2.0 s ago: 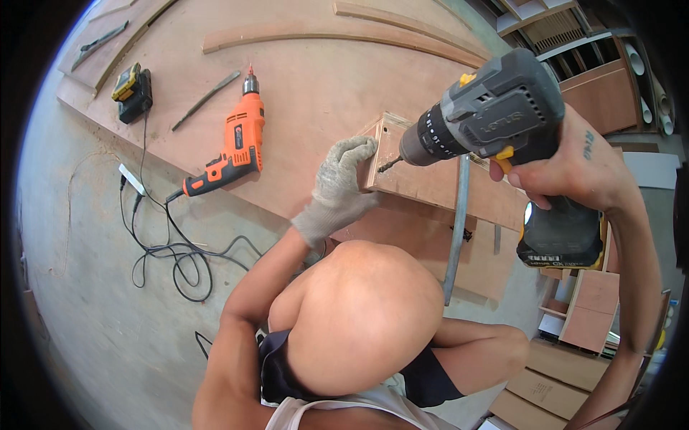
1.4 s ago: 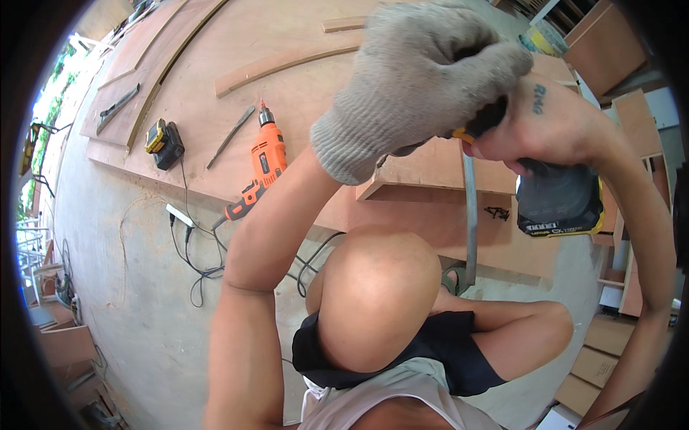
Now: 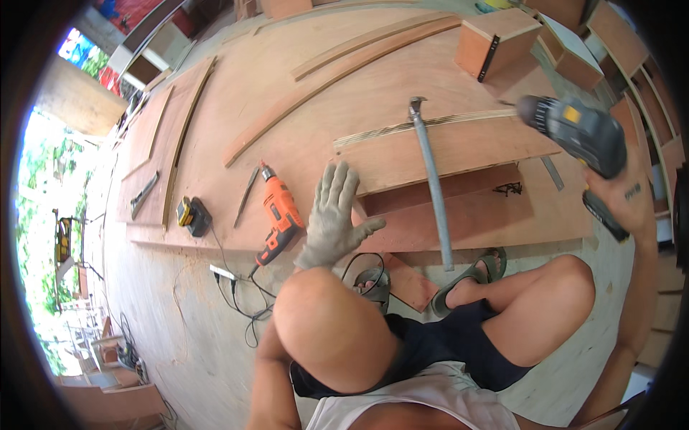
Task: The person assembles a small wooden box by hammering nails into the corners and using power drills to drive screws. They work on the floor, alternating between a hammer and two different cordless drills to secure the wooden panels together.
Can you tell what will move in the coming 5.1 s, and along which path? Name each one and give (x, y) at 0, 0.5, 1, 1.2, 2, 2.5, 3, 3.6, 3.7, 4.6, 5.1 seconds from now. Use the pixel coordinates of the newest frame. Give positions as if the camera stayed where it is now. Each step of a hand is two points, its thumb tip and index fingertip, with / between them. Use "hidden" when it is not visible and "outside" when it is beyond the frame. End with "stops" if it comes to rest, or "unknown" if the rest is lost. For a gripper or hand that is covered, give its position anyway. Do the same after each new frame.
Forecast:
black and yellow cordless drill: (584, 131) (560, 215) (549, 218) (541, 214) stops
steel claw hammer: (433, 177) (433, 177) (360, 106) (301, 93) (316, 158) stops
long plywood box: (441, 156) (441, 156) (441, 156) (441, 156) (415, 130) (414, 121) (444, 164) (437, 156) stops
left hand: (371, 210)/(349, 168) (387, 213)/(392, 171) (363, 123)/(383, 115) (307, 111)/(320, 108) (324, 181)/(317, 149) (353, 182)/(353, 155) (397, 163)/(386, 182) (383, 165)/(386, 144) (385, 161)/(389, 143) (367, 168)/(380, 160) (375, 179)/(388, 168)
right hand: (589, 167)/(595, 144) (554, 234)/(569, 214) (545, 212)/(548, 195) (545, 191)/(543, 157) (425, 82)/(414, 75) (423, 164)/(420, 147) (439, 112)/(438, 112) (416, 223)/(402, 188) (420, 218)/(405, 196) (419, 253)/(411, 237) (402, 208)/(408, 159)

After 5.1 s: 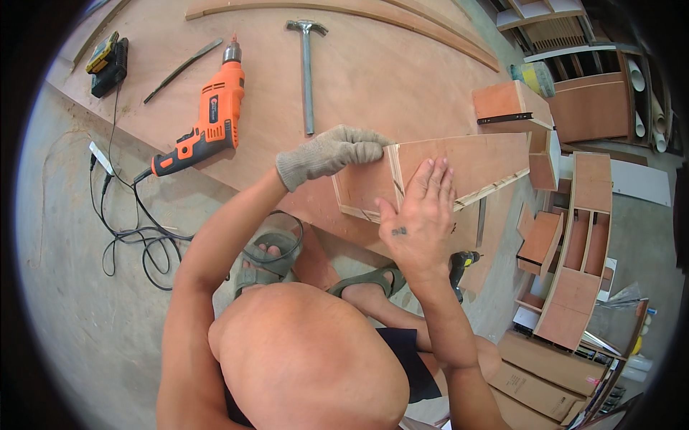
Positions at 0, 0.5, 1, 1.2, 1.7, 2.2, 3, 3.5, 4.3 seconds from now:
long plywood box: (441, 174) (439, 175) (447, 177) (448, 175) (450, 174) (446, 169) (463, 178) (456, 178) (458, 175)
left hand: (382, 154)/(391, 148) (382, 151)/(390, 147) (416, 150)/(418, 135) (416, 147)/(421, 133) (413, 149)/(420, 134) (368, 137)/(367, 127) (349, 133)/(354, 115) (413, 144)/(415, 131) (412, 146)/(419, 134)
right hand: (385, 200)/(432, 162) (398, 200)/(427, 161) (391, 224)/(421, 172) (383, 212)/(426, 172) (383, 209)/(423, 172) (377, 212)/(414, 173) (382, 197)/(414, 174) (452, 218)/(469, 208) (377, 210)/(420, 197)

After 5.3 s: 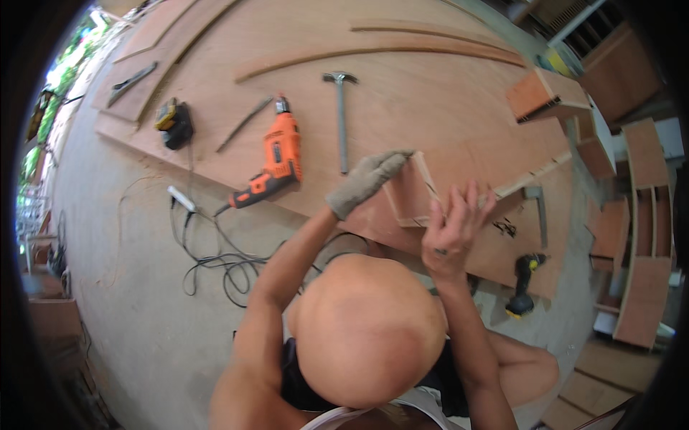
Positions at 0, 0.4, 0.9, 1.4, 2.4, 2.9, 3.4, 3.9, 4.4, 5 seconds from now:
steel claw hammer: (341, 120) (333, 119) (408, 201) (429, 297) (424, 310) (440, 280) (477, 270) (506, 252) stops
long plywood box: (479, 170) (479, 171) (500, 181) (494, 186) (487, 178) (491, 176) (494, 177) (511, 172) stops
left hand: (401, 163)/(408, 155) (341, 134)/(327, 124) (377, 250)/(381, 235) (458, 149)/(448, 140) (458, 151)/(443, 155) (460, 152)/(447, 154) (428, 160)/(426, 166) (415, 167)/(425, 162) (420, 170)/(426, 164) (429, 139)/(446, 137)
right hand: (434, 205)/(456, 189) (425, 225)/(445, 190) (373, 219)/(380, 199) (417, 299)/(428, 279) (417, 316)/(405, 280) (438, 295)/(436, 253) (460, 273)/(467, 264) (434, 223)/(470, 195) (429, 204)/(464, 185) (431, 205)/(462, 184)

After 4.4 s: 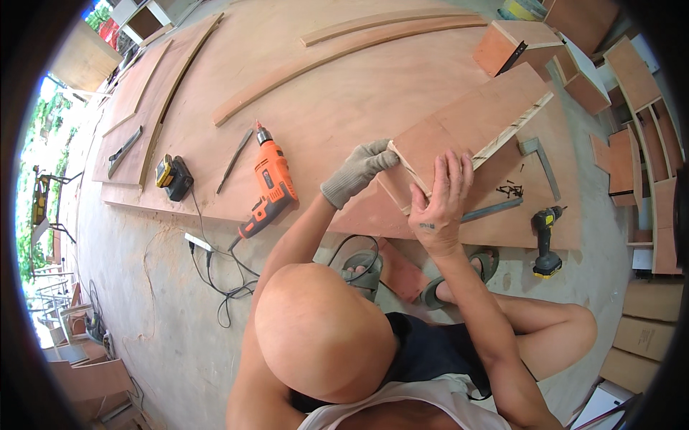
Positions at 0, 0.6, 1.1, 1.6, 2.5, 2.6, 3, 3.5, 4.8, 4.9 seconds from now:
steel claw hammer: (475, 214) (475, 214) (477, 214) (436, 260) (447, 242) (465, 252) (453, 214) (453, 214) (453, 270) (454, 260)
long plywood box: (466, 131) (468, 132) (463, 137) (456, 137) (452, 143) (455, 143) (452, 140) (453, 135) (474, 133) (474, 133)
left hand: (396, 157)/(404, 149) (391, 125)/(412, 118) (422, 133)/(431, 112) (419, 134)/(421, 120) (422, 132)/(427, 115) (423, 133)/(428, 116) (418, 134)/(424, 119) (422, 137)/(425, 120) (466, 132)/(445, 137) (464, 130)/(444, 136)
right hand: (415, 186)/(441, 158) (417, 187)/(440, 158) (471, 225)/(475, 205) (434, 269)/(425, 237) (440, 245)/(432, 219) (449, 254)/(441, 237) (432, 215)/(452, 186) (422, 185)/(443, 157) (441, 278)/(433, 245) (443, 271)/(434, 233)

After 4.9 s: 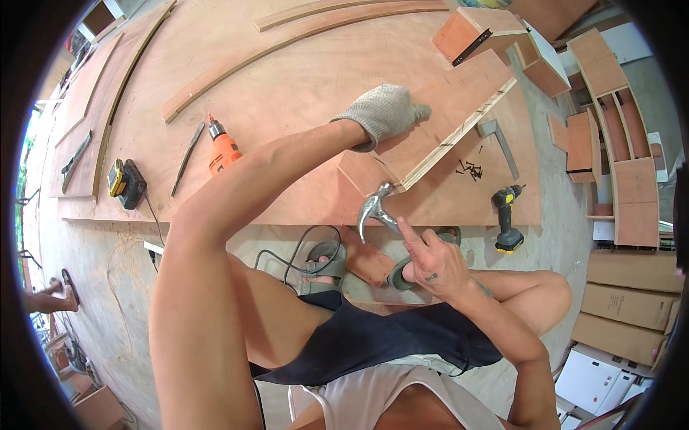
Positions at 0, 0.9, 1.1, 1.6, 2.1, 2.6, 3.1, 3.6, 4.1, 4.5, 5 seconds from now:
steel claw hammer: (422, 246) (403, 234) (400, 259) (410, 242) (423, 216) stops
long plywood box: (441, 121) (437, 119) (437, 121) (430, 118) (425, 121) (424, 133) (434, 118) (442, 120) (441, 123) (435, 116) (435, 117)
orange corded drill: (224, 154) (224, 154) (224, 154) (224, 154) (224, 154) (219, 177) (254, 177) (315, 227) (555, 205) (541, 148) (540, 149)
left hand: (428, 117)/(405, 122) (421, 117)/(402, 112) (419, 115)/(408, 119) (410, 118)/(397, 117) (427, 116)/(410, 124) (423, 114)/(415, 126) (423, 112)/(409, 118) (430, 118)/(409, 114) (417, 118)/(415, 114) stops
right hand: (411, 256)/(400, 221) (393, 235)/(388, 202) (392, 260)/(380, 228) (406, 250)/(397, 211) (361, 255)/(356, 240) (247, 215)/(248, 221) (295, 199)/(285, 202) (342, 255)/(338, 224) (595, 276)/(595, 207) (599, 207)/(586, 140) (594, 203)/(580, 142)

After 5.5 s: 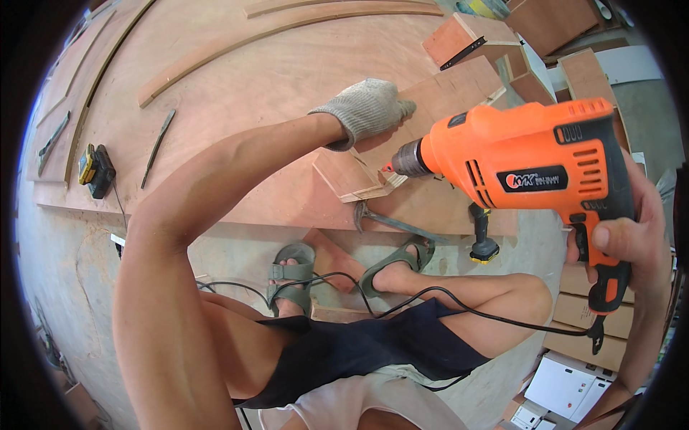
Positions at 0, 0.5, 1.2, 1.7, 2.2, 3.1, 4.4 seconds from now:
long plywood box: (422, 118) (379, 155) (385, 151) (409, 113) (413, 114) (414, 121) (422, 127)
orange corded drill: (522, 161) (510, 120) (512, 123) (509, 142) (506, 139) (553, 173) (286, 162)
left hand: (402, 120)/(391, 113) (392, 115)/(386, 109) (403, 124)/(387, 114) (407, 113)/(383, 112) (402, 120)/(397, 115) (389, 116)/(381, 115) (393, 97)/(379, 91)
right hand: (591, 231)/(574, 153) (584, 211)/(554, 122) (597, 206)/(576, 123) (593, 217)/(577, 132) (586, 213)/(573, 133) (612, 242)/(592, 182) (386, 201)/(387, 198)

